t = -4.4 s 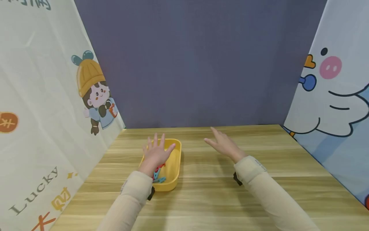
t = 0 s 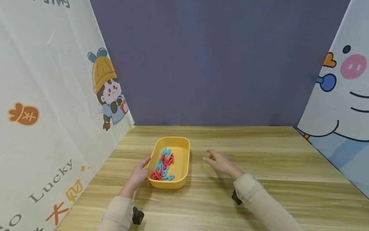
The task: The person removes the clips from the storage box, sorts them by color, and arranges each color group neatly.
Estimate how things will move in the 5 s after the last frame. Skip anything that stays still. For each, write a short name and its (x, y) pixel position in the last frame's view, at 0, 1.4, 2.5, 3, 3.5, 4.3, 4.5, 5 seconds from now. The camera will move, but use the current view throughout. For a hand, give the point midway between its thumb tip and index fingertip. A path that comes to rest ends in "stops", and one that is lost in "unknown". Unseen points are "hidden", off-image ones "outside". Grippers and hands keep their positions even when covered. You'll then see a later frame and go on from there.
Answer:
yellow storage box: (170, 162) (174, 166) (178, 170) stops
left hand: (150, 165) (156, 168) (159, 171) (160, 172) stops
right hand: (207, 155) (201, 155) (189, 154) (181, 156) (179, 161) (179, 167) (178, 167) (176, 169)

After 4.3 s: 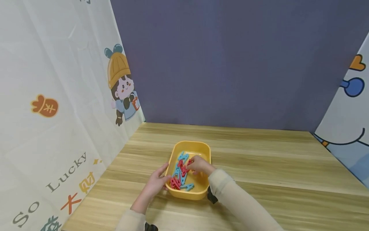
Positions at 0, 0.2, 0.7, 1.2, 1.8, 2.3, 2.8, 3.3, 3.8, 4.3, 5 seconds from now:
red clip: (189, 164) (188, 164) (186, 167) (185, 167) (184, 165) (184, 162) (192, 153) (212, 150) (222, 153) (220, 160) (218, 165)
right hand: (189, 167) (188, 167) (186, 169) (187, 169) (183, 167) (182, 166) (190, 154) (211, 148) (221, 151) (222, 159) (219, 164)

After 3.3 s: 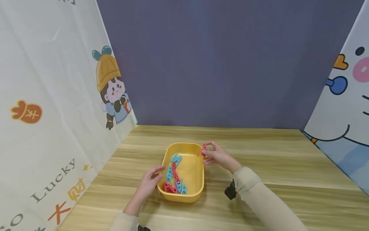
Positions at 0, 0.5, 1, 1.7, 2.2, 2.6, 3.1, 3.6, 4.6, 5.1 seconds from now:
red clip: (204, 151) (214, 154) (212, 161) (211, 166) (210, 166) stops
right hand: (204, 148) (214, 152) (215, 159) (212, 164) (212, 166) (213, 165) (214, 164) (213, 157) (194, 155) (185, 160)

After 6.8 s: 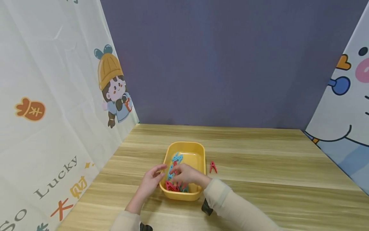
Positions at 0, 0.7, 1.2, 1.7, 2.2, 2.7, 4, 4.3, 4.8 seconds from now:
red clip: (169, 185) (169, 185) (168, 186) (166, 186) (169, 184) (171, 181) (194, 161) (199, 160) (211, 159)
right hand: (171, 179) (169, 185) (168, 189) (167, 190) (170, 186) (173, 182) (194, 160) (200, 159) (212, 157)

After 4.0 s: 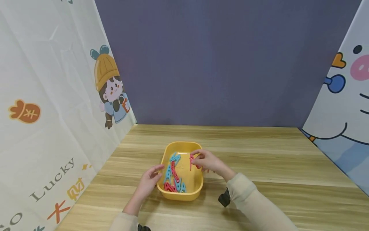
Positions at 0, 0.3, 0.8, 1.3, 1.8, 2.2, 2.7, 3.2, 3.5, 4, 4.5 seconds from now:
red clip: (191, 160) (197, 160) (209, 158) (214, 159) (217, 161) (218, 162) (218, 163) (218, 164) stops
right hand: (192, 160) (198, 159) (210, 157) (215, 157) (218, 159) (219, 160) (220, 162) stops

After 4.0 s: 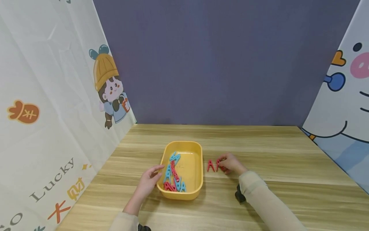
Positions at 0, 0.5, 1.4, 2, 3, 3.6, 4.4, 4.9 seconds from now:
right hand: (220, 164) (221, 163) (217, 154) (206, 151) (185, 162) (176, 172) (168, 188) (168, 191)

